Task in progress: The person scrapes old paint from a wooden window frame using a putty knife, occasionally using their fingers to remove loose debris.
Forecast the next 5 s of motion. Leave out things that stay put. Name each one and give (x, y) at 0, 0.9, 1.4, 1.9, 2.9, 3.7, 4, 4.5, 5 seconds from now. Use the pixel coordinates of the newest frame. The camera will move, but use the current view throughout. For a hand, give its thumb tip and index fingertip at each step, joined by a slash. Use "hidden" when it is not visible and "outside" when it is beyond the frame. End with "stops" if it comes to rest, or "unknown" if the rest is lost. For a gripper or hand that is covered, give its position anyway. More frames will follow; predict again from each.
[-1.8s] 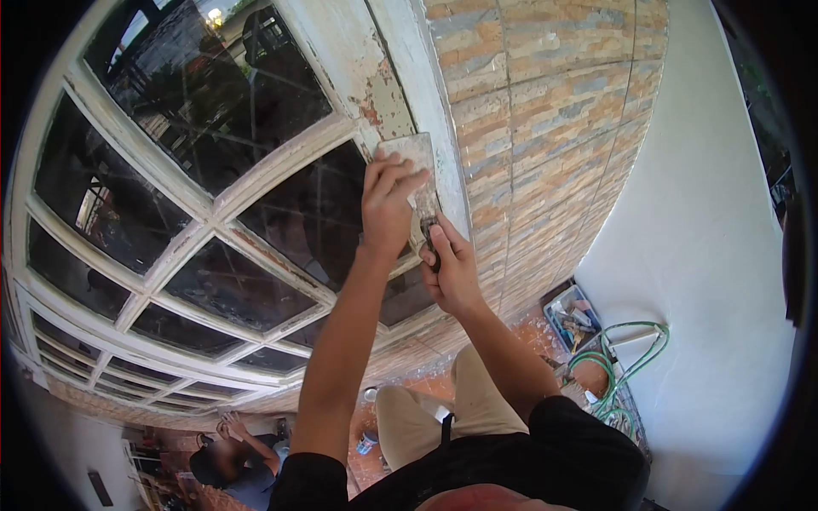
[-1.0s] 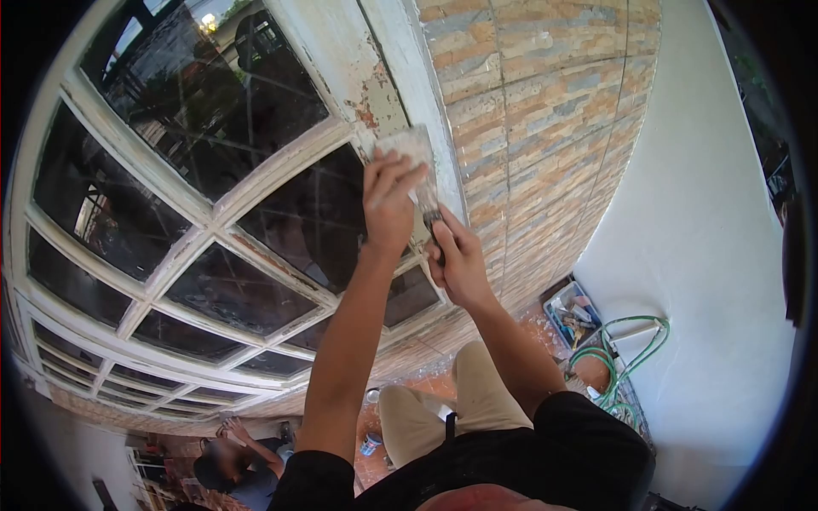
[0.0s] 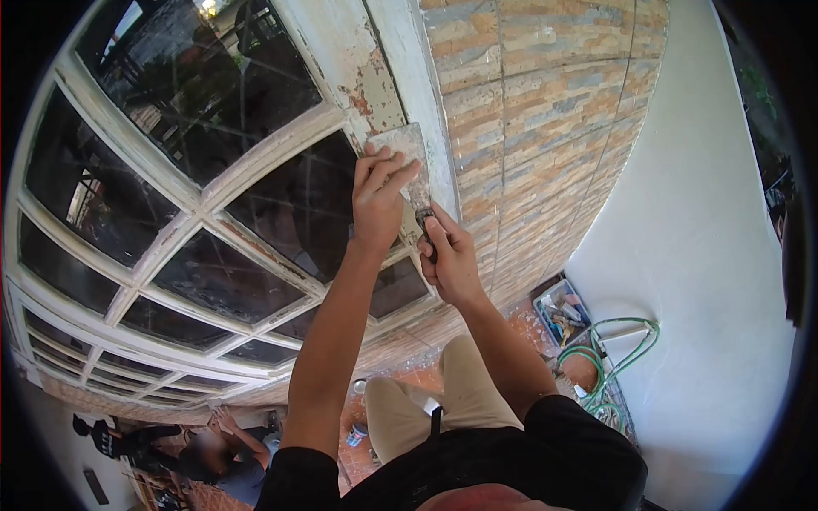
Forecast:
wide putty knife with black handle: (415, 190) (413, 186) (414, 190) (414, 181) (415, 177) (407, 160) (413, 181) (407, 158) (413, 177)
left hand: (396, 181)/(420, 163) (395, 180)/(417, 161) (399, 179)/(415, 159) (393, 172)/(418, 151) (392, 172)/(417, 152) (385, 153)/(407, 129) (395, 172)/(412, 152) (386, 156)/(404, 130) (390, 169)/(413, 147)
right hand: (431, 219)/(424, 202) (428, 220)/(423, 200) (430, 219)/(426, 201) (430, 210)/(426, 192) (432, 211)/(428, 192) (420, 193)/(418, 172) (428, 211)/(424, 192) (421, 198)/(419, 179) (428, 206)/(422, 190)

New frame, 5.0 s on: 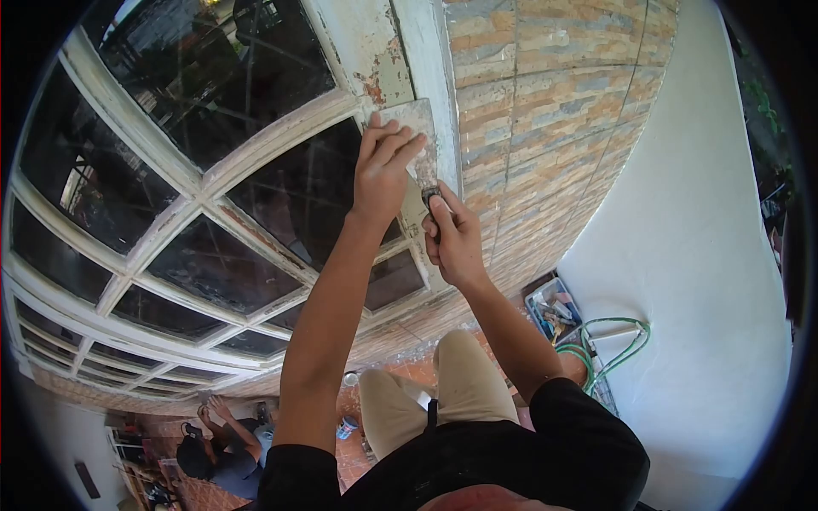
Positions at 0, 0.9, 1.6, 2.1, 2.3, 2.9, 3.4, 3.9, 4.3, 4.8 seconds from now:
wide putty knife with black handle: (423, 169) (424, 156) (416, 153) (417, 134) (421, 174) (515, 331) (381, 327) (452, 319) (434, 281) (357, 242)
left hand: (400, 160)/(425, 139) (401, 147)/(424, 128) (391, 140)/(416, 119) (389, 122)/(411, 96) (395, 167)/(419, 142) (338, 405)/(313, 395) (355, 373)/(331, 349) (424, 341)/(412, 307) (310, 270)/(292, 241) (360, 236)/(363, 222)
right hand: (437, 199)/(430, 183) (434, 193)/(431, 174) (427, 190)/(428, 169) (430, 168)/(430, 148) (434, 214)/(434, 189) (517, 337)/(519, 319) (394, 358)/(397, 336) (468, 351)/(458, 326) (453, 315)/(443, 280) (373, 279)/(365, 246)

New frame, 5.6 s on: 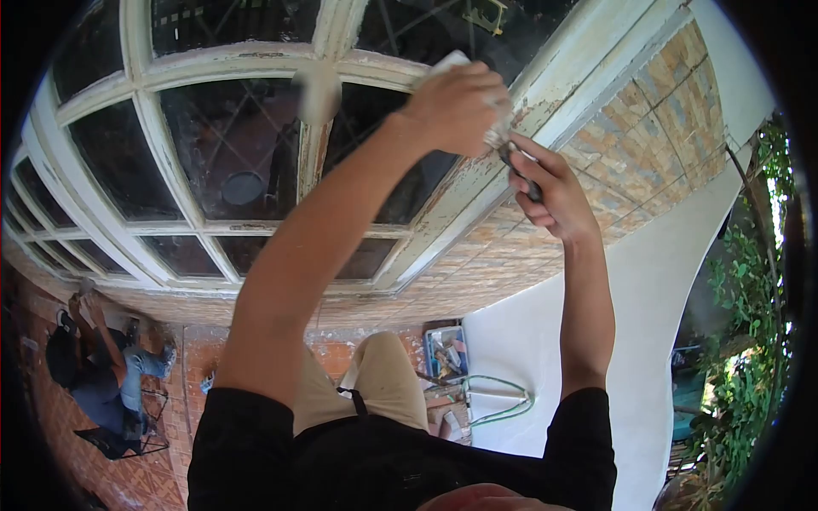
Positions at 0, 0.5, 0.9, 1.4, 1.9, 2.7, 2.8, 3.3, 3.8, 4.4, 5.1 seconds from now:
wide putty knife with black handle: (492, 132) (517, 128) (476, 124) (518, 142) (509, 150) (506, 156) (480, 154) (498, 158) (487, 155) (477, 153) (464, 153)
left hand: (483, 127)/(495, 111) (503, 136)/(516, 113) (469, 126)/(476, 104) (506, 143)/(521, 125) (497, 145)/(516, 129) (496, 152)/(514, 136) (474, 149)/(489, 133) (489, 154)/(507, 139) (479, 146)/(493, 134) (476, 150)/(487, 136) (454, 144)/(466, 131)
right hand: (520, 155)/(504, 136) (543, 146)/(529, 131) (500, 151)/(487, 130) (540, 166)/(530, 148) (530, 180)/(520, 158) (524, 183)/(515, 159) (500, 184)/(492, 159) (515, 183)/(505, 162) (502, 183)/(495, 162) (488, 187)/(480, 163) (475, 180)/(469, 161)

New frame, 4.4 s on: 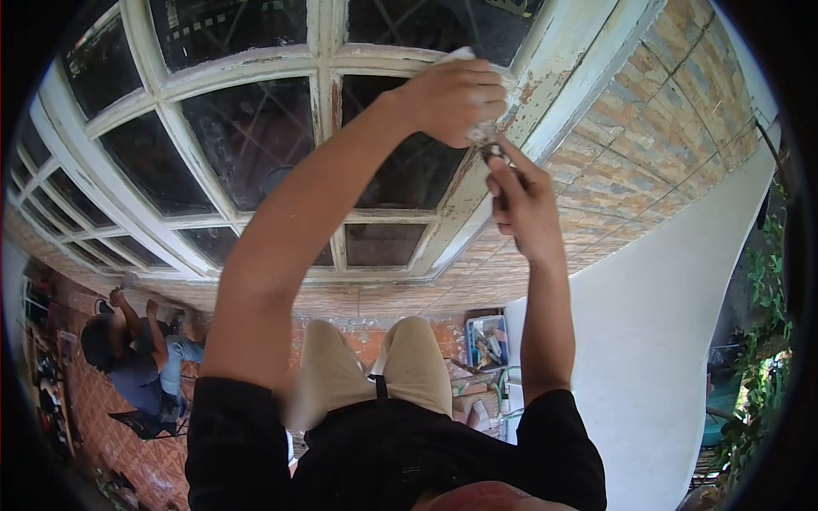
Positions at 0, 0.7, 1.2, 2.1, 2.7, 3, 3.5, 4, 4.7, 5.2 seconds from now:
wide putty knife with black handle: (481, 130) (467, 131) (452, 128) (450, 132) (423, 137) (447, 135) (389, 256) (403, 343) (408, 345) (396, 345)
left hand: (481, 127)/(489, 112) (459, 124)/(467, 109) (441, 121)/(453, 106) (445, 126)/(457, 109) (422, 132)/(435, 114) (441, 130)/(451, 113) (394, 250)/(391, 242) (315, 330)/(305, 303) (291, 327)/(273, 311) (308, 348)/(295, 330)
right hand: (491, 163)/(485, 141) (478, 157)/(475, 139) (458, 160)/(459, 140) (459, 163)/(462, 143) (430, 168)/(436, 146) (453, 166)/(456, 147) (410, 283)/(406, 262) (413, 365)/(412, 352) (417, 356)/(412, 355) (411, 360)/(404, 352)

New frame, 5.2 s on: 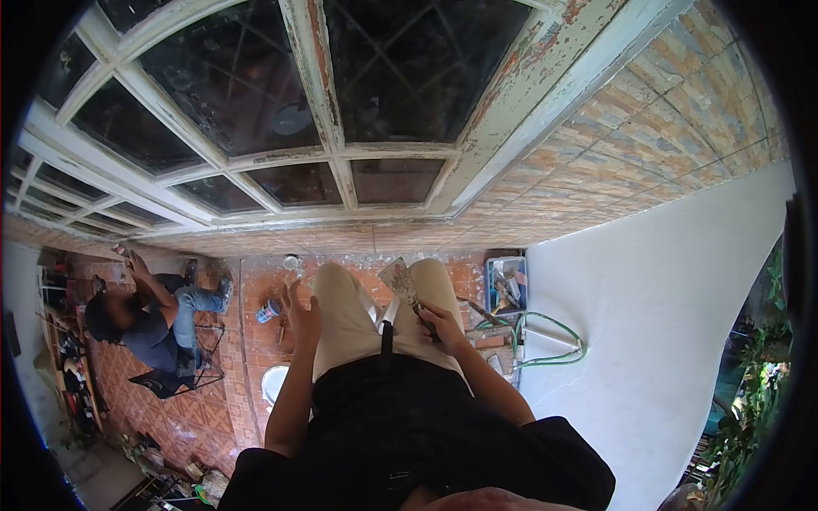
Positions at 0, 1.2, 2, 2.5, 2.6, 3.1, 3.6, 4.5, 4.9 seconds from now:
wide putty knife with black handle: (408, 294) (416, 297) (419, 208) (394, 187) (401, 185) (399, 179) (392, 171) (389, 189) (384, 183)
left hand: (313, 299)/(298, 280) (326, 278)/(329, 273) (327, 286)/(335, 283) (323, 287)/(330, 283) (322, 286)/(331, 283) (319, 286)/(329, 283) (311, 293)/(321, 285) (314, 284)/(326, 278) (314, 284)/(326, 279)
right hand: (423, 312)/(417, 302) (426, 306)/(419, 296) (416, 204)/(408, 207) (406, 181)/(388, 187) (414, 176)/(392, 182) (413, 168)/(393, 185) (405, 161)/(382, 176) (405, 167)/(392, 182) (400, 157)/(385, 171)

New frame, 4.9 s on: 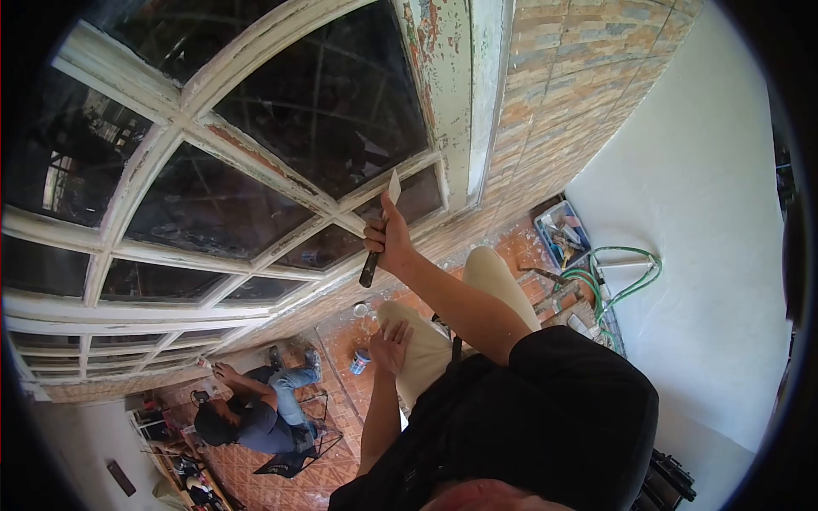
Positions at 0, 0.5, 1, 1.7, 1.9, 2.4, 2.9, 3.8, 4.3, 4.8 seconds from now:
wide putty knife with black handle: (385, 220) (398, 207) (400, 206) (389, 220) (405, 206) (410, 204) (400, 214) (404, 223) (423, 201) (492, 288)
left hand: (378, 329)/(388, 318) (378, 328)/(388, 319) (377, 330)/(387, 319) (389, 337)/(388, 333) (390, 339)/(389, 335) (390, 339)/(389, 335) (385, 332)/(390, 330) (380, 330)/(387, 336) (379, 330)/(386, 336) (376, 330)/(380, 320)
right hand: (385, 190)/(380, 208) (405, 180)/(398, 202) (406, 178)/(400, 203) (394, 181)/(397, 215) (405, 174)/(404, 204) (413, 173)/(408, 197) (397, 178)/(399, 207) (408, 187)/(408, 217) (421, 176)/(419, 202) (481, 284)/(485, 285)

